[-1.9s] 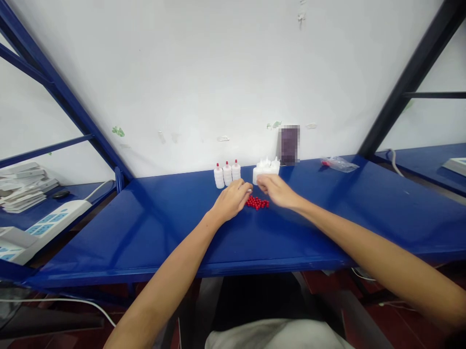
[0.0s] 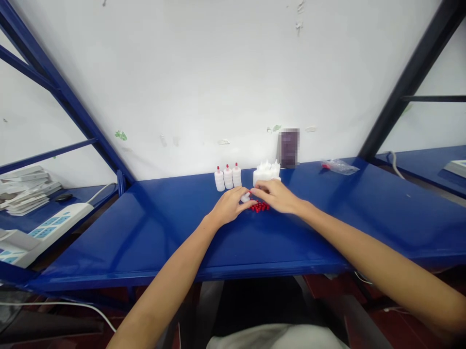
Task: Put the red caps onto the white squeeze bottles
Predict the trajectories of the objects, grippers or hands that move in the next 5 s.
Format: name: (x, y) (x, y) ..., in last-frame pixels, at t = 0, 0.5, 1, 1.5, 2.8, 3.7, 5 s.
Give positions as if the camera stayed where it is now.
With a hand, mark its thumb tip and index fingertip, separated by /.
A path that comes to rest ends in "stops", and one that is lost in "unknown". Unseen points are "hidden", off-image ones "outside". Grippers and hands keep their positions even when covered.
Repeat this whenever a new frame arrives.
white squeeze bottle: (245, 197) (246, 196) (225, 194) (230, 190) (275, 180) hidden hidden
white squeeze bottle: (219, 179) (219, 179) (219, 179) (219, 179) (218, 180) (243, 197) (237, 194)
left hand: (256, 203)/(250, 198) (254, 198)/(251, 198) (233, 191)/(232, 202) (241, 188)/(239, 193) (221, 178)/(218, 173) (248, 198)/(252, 196) (246, 197)/(244, 191)
right hand: (253, 189)/(259, 196) (251, 186)/(259, 197) (270, 171)/(280, 181) (269, 200)/(276, 206) (278, 172)/(281, 178) (252, 190)/(256, 197) (260, 192)/(256, 194)

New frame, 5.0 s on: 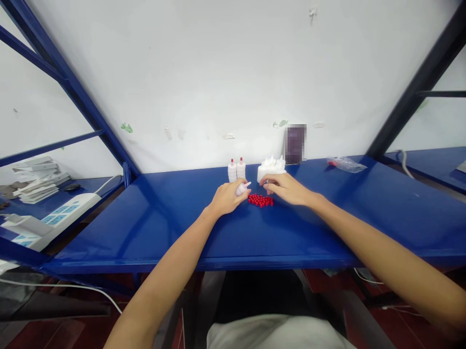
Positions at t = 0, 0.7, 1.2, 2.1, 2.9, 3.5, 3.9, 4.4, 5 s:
white squeeze bottle: (242, 188) (264, 186) (263, 186) (262, 186) (262, 186) hidden hidden hidden hidden
white squeeze bottle: hidden (237, 187) (244, 193) (224, 189) (233, 190) (254, 183) (262, 178) stops
white squeeze bottle: hidden hidden hidden hidden hidden hidden (233, 186) (246, 194) (232, 186)
left hand: (250, 192)/(248, 185) (246, 184)/(240, 193) (249, 188)/(248, 197) (231, 182)/(231, 194) (237, 184)/(234, 196) (246, 183)/(249, 191) (235, 183)/(239, 191) (251, 194)/(250, 197) (235, 184)/(236, 189)
right hand: (265, 187)/(261, 189) (264, 183)/(270, 192) (253, 191)/(255, 197) (269, 181)/(272, 189) (268, 195)/(264, 198) (261, 180)/(260, 183) (267, 179)/(265, 176) (251, 190)/(255, 196) (272, 195)/(272, 196)

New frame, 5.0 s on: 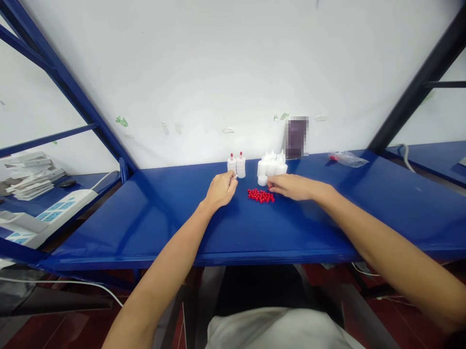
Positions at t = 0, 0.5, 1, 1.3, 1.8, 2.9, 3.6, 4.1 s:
white squeeze bottle: (231, 181) (240, 184) (270, 168) hidden hidden hidden hidden hidden
white squeeze bottle: hidden hidden hidden (237, 182) hidden (250, 186) (268, 166) hidden
white squeeze bottle: hidden hidden hidden hidden hidden hidden (242, 180) (251, 184)
left hand: (234, 179)/(235, 184) (242, 182)/(244, 188) (233, 179)/(235, 182) (246, 181)/(245, 181) (256, 190)/(252, 192) (258, 190)/(257, 183) (252, 185)/(250, 178) (259, 188)/(259, 180)
right hand: (272, 190)/(272, 192) (263, 181)/(260, 184) (270, 166)/(269, 165) (266, 170)/(263, 166) (253, 183)/(260, 191) (256, 180)/(257, 185) (264, 167)/(263, 165) (256, 176)/(263, 186)

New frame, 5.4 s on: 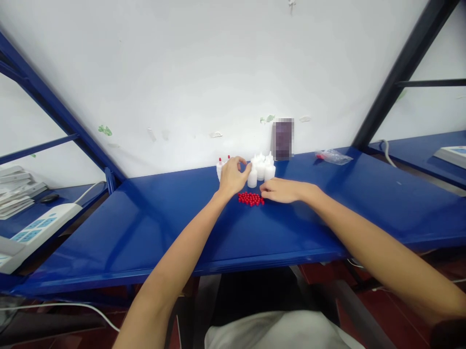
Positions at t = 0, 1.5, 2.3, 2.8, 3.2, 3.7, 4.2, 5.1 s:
white squeeze bottle: (252, 176) hidden (243, 179) stops
white squeeze bottle: (220, 170) (235, 190) (226, 186) (242, 191) (261, 185) hidden hidden hidden
white squeeze bottle: hidden hidden hidden hidden (229, 189) (234, 190) (231, 188) (243, 187)
left hand: (249, 164)/(245, 167) (241, 192)/(244, 187) (231, 187)/(232, 182) (247, 196)/(247, 188) (239, 186)/(232, 194) (236, 191)/(239, 189) (231, 187)/(237, 184) (245, 190)/(248, 182)
right hand: (263, 195)/(271, 200) (246, 188)/(246, 188) (261, 192)/(268, 200) (249, 186)/(251, 189) (261, 184)/(266, 188) (252, 180)/(254, 180) (256, 173)/(264, 184) (250, 188)/(249, 192)

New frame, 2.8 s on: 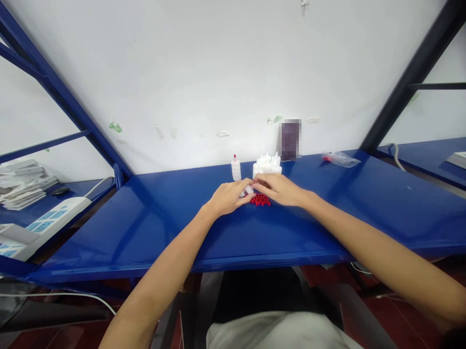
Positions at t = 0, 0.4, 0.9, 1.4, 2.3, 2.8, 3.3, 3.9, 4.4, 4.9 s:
white squeeze bottle: (248, 190) (266, 185) hidden hidden hidden hidden hidden hidden hidden hidden
white squeeze bottle: hidden (235, 188) (240, 189) (236, 186) (249, 186) (264, 178) stops
left hand: (253, 195)/(252, 187) (244, 185)/(237, 193) (242, 190)/(244, 189) (237, 186)/(243, 183) (250, 189)/(254, 181) (238, 180)/(241, 182) (237, 180)/(238, 186) (232, 180)/(230, 193) (234, 180)/(231, 193) (234, 182)/(238, 188)
right hand: (255, 185)/(257, 188) (266, 185)/(271, 189) (258, 180)/(260, 180) (262, 172)/(270, 184) (256, 188)/(255, 191) (269, 173)/(271, 175) (271, 192)/(270, 193) (273, 201)/(275, 204) (273, 200)/(274, 204) (266, 186)/(273, 195)

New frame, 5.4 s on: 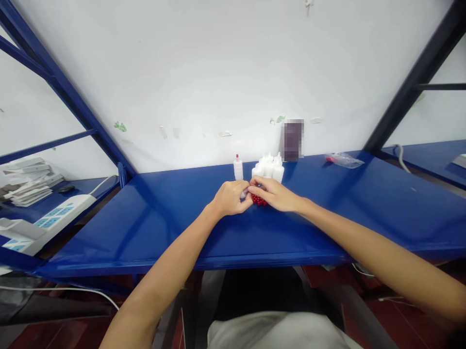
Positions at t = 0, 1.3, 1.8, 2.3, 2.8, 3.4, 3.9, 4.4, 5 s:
white squeeze bottle: (243, 194) (239, 185) (248, 181) (277, 174) hidden hidden hidden hidden hidden
white squeeze bottle: hidden hidden hidden (229, 181) (234, 185) (242, 192) (233, 183) (229, 180) (247, 182)
left hand: (248, 195)/(246, 197) (244, 182)/(246, 184) (249, 186)/(250, 179) (231, 177)/(233, 184) (235, 180)/(238, 186) (246, 192)/(249, 200) (234, 183)/(237, 187) (231, 177)/(235, 183) (248, 180)/(249, 186)
right hand: (250, 189)/(254, 195) (268, 185)/(268, 190) (259, 179)/(259, 181) (276, 164)/(275, 162) (272, 171)/(270, 169) (250, 193)/(252, 196) (257, 178)/(268, 188) (278, 195)/(283, 196) (259, 185)/(257, 182)

